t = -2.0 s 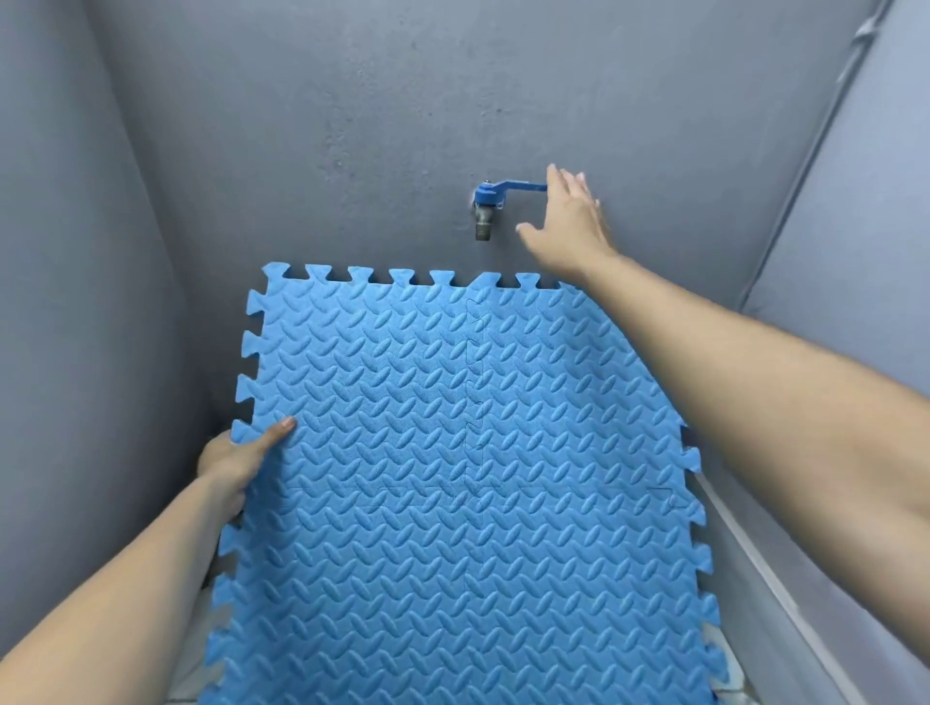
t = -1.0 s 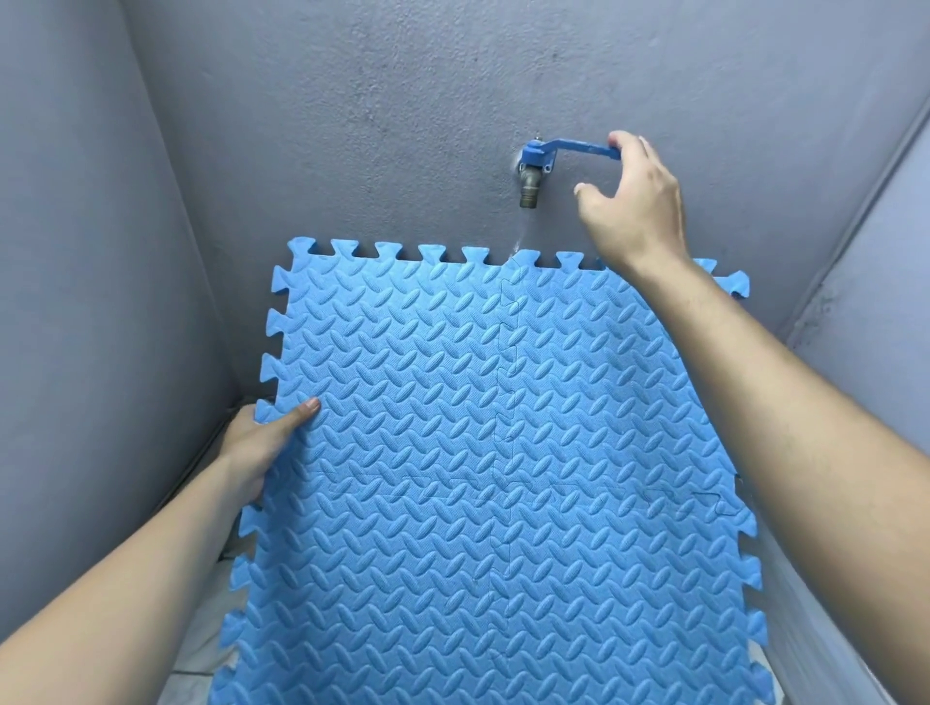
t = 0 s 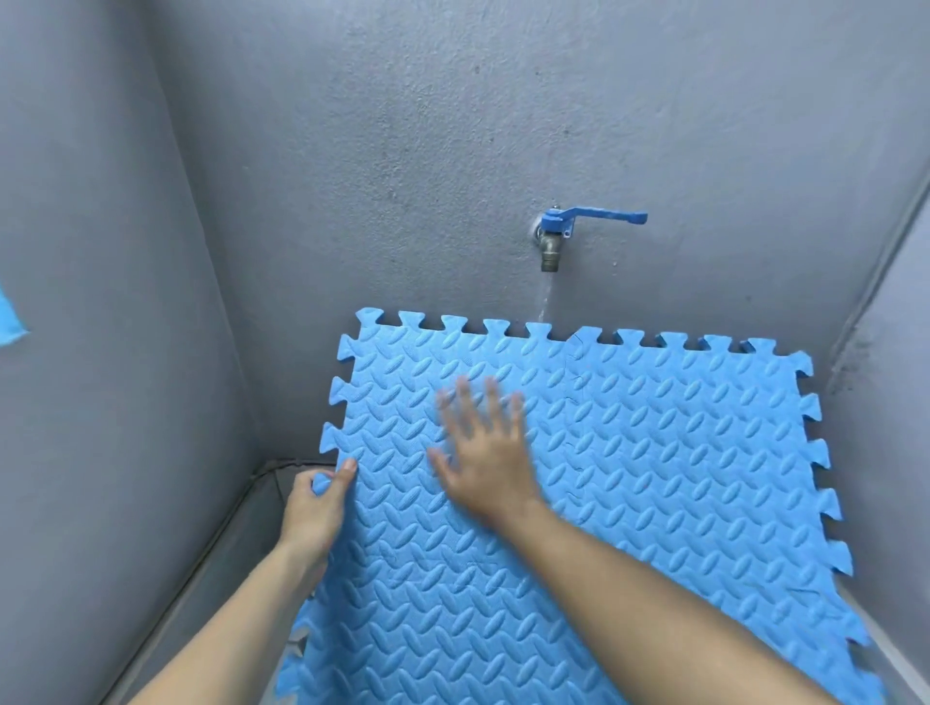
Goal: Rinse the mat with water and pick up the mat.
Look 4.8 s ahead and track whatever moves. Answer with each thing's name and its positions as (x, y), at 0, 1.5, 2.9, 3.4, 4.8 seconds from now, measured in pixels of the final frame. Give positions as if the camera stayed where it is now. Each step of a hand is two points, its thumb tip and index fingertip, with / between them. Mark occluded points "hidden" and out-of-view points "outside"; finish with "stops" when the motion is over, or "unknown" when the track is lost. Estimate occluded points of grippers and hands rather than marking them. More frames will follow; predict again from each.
blue interlocking foam mat: (570, 560) (572, 577) (565, 570) (568, 574) (544, 596)
blue tap lever handle: (600, 214) (600, 214) (600, 214) (610, 193) hidden
left hand: (351, 456)/(344, 479) (404, 485)/(327, 456) (405, 487)/(327, 459) (403, 485)/(328, 463) (333, 571)/(275, 588)
right hand: (428, 448)/(440, 394) outside (585, 404)/(627, 342) (623, 308)/(610, 213) (793, 632)/(851, 635)

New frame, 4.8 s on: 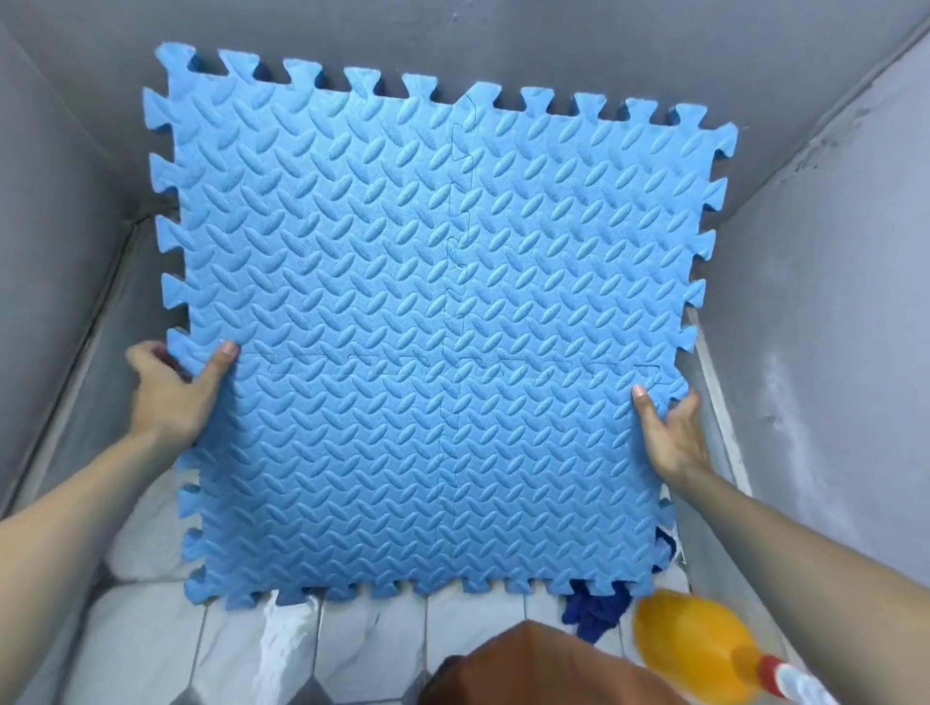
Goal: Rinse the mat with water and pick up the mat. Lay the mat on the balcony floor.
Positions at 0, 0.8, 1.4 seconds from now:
blue interlocking foam mat: (443, 360) (524, 481) (481, 439)
left hand: (233, 342)/(178, 354) (198, 394)/(121, 352) outside/(506, 578)
right hand: (636, 385)/(677, 384) (775, 391)/(815, 369) (756, 430)/(796, 401)

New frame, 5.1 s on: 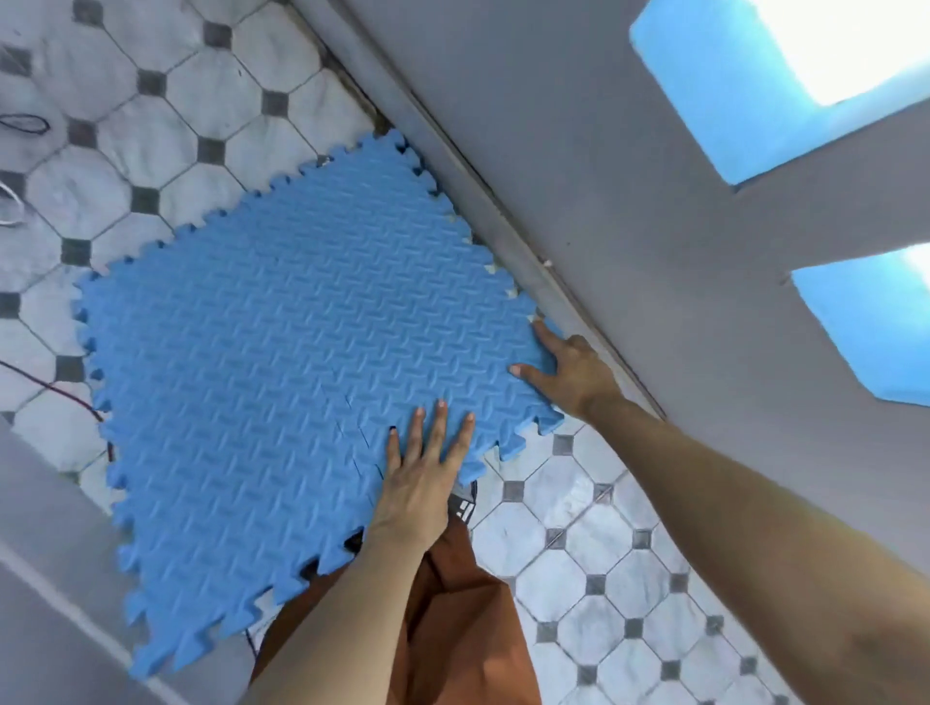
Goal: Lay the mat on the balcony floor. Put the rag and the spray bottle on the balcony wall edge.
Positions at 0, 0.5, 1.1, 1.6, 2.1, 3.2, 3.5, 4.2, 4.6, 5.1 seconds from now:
blue interlocking foam mat: (298, 371) (343, 296) (367, 329) (367, 329) (367, 329) hidden hidden hidden hidden hidden
left hand: (427, 481)/(464, 408) (453, 372)/(441, 306) (447, 374)/(445, 309) (598, 491)/(622, 368) outside outside outside outside outside unknown
right hand: (512, 364)/(537, 320) (506, 332)/(523, 294) (487, 364)/(524, 317) (629, 506)/(699, 503) outside outside outside outside unknown

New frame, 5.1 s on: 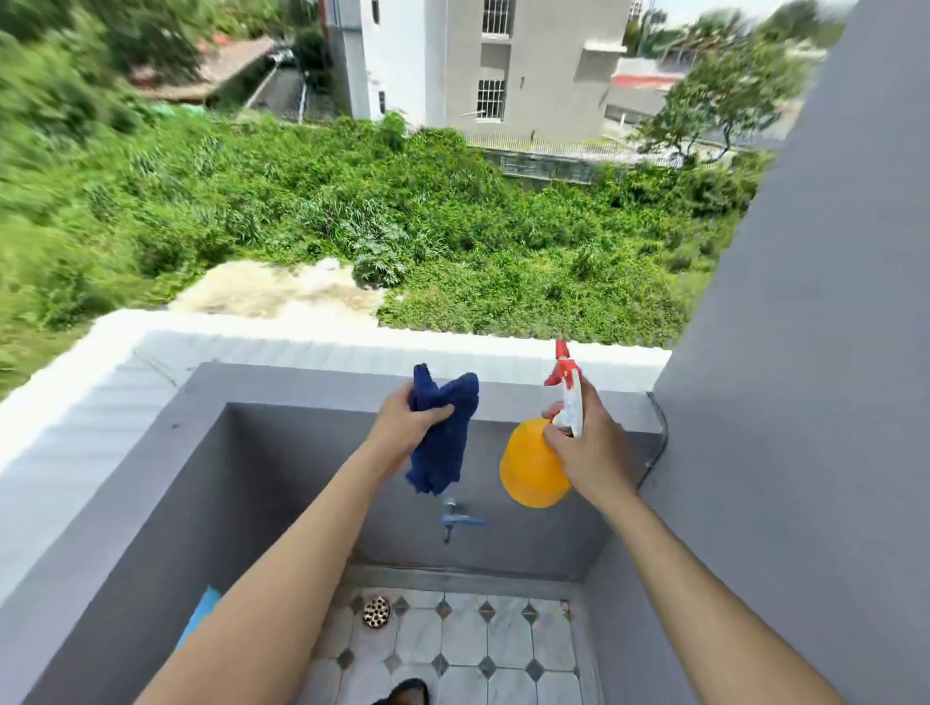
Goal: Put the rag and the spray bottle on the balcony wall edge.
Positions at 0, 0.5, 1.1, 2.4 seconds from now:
dark blue rag: (440, 430) (406, 372) (401, 403) (404, 397)
orange spray bottle: (542, 448) (495, 365) (503, 376) (504, 379)
left hand: (449, 412)/(443, 402) (418, 338)/(413, 359) (378, 380)/(351, 350) (446, 392)/(435, 368)
right hand: (552, 430)/(556, 384) (498, 339)/(507, 298) (493, 348)/(516, 328) (488, 348)/(519, 341)

